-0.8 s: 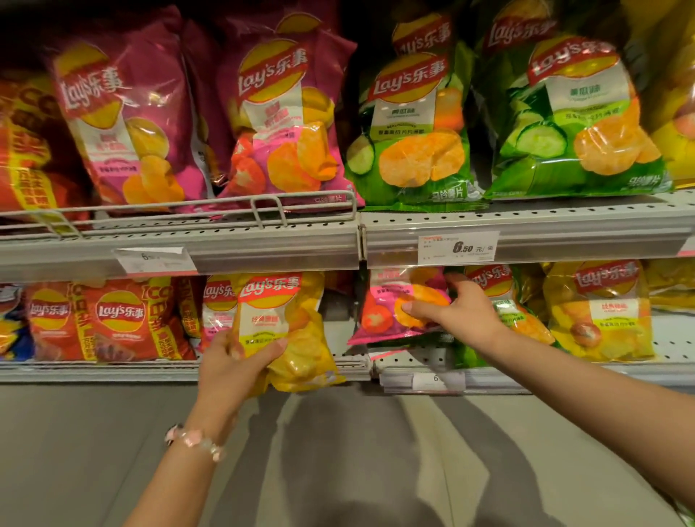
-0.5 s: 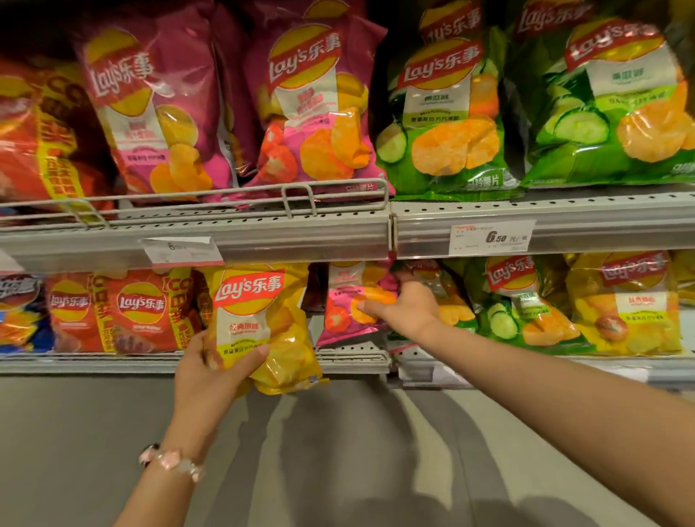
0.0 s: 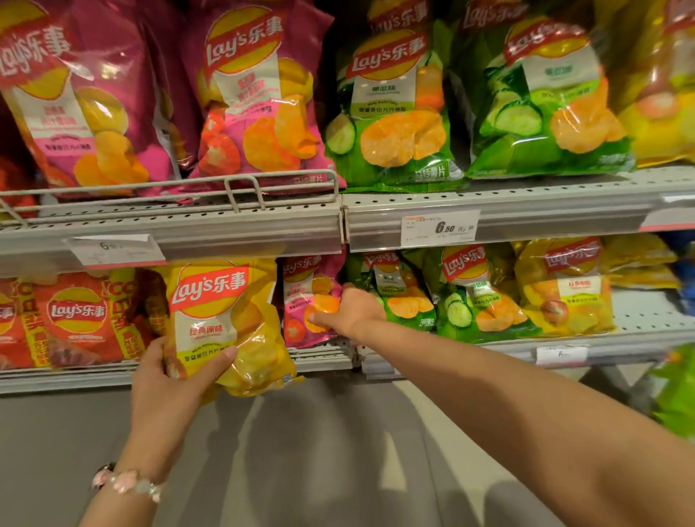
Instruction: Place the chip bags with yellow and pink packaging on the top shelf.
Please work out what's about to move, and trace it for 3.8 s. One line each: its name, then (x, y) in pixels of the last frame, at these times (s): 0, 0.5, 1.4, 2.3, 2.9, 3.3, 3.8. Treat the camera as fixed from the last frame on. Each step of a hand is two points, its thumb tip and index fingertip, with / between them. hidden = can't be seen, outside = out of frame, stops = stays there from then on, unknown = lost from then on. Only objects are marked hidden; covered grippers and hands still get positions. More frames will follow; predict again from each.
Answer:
yellow Lay's chip bag: (226, 324) (313, 316) (447, 309) (347, 315) (280, 327) (284, 326) (332, 322)
pink Lay's chip bag: (312, 299) (381, 301) stops
green Lay's chip bag: (673, 391) (673, 391) (680, 419) (614, 350) (448, 305) (395, 310) (397, 303)
left hand: (232, 352)/(200, 331) (317, 340)/(288, 317) (449, 333)/(416, 307) (358, 331)/(329, 315) (288, 344)/(257, 335) (289, 342)/(269, 326) (335, 342)/(314, 319)
right hand: (309, 312)/(343, 300) (447, 305)/(452, 261) (637, 378)/(679, 381) (634, 358)/(597, 293) (482, 307)/(430, 302) (392, 335)/(383, 297) (382, 324)/(382, 280)

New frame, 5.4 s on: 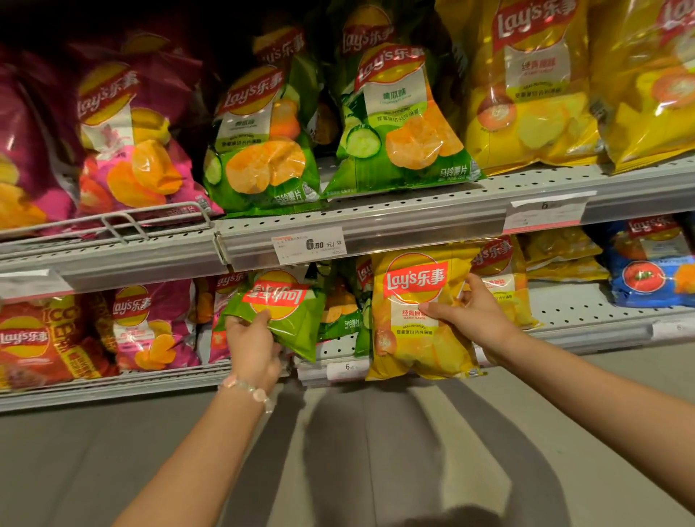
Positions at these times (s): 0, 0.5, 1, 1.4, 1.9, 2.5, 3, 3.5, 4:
yellow Lay's chip bag: (421, 313) (422, 310) (422, 311) (425, 312) (425, 307) (525, 283) (586, 270) (561, 277) (562, 276)
green Lay's chip bag: (277, 306) (293, 310) (324, 304) (332, 303) (324, 307) (316, 307) stops
left hand: (266, 311)/(255, 307) (247, 285)/(253, 271) (334, 286)/(311, 314) (329, 322)/(335, 266) (337, 351)/(331, 296) (445, 333)/(426, 262) (496, 327)/(471, 284) (483, 323)/(461, 259) (479, 319)/(450, 262)
right hand: (419, 307)/(441, 277) (417, 299)/(440, 275) (418, 302)/(443, 278) (422, 303)/(447, 275) (424, 300)/(453, 277) (536, 273)/(551, 249) (595, 255)/(617, 232) (559, 277)/(576, 253) (531, 297)/(568, 232)

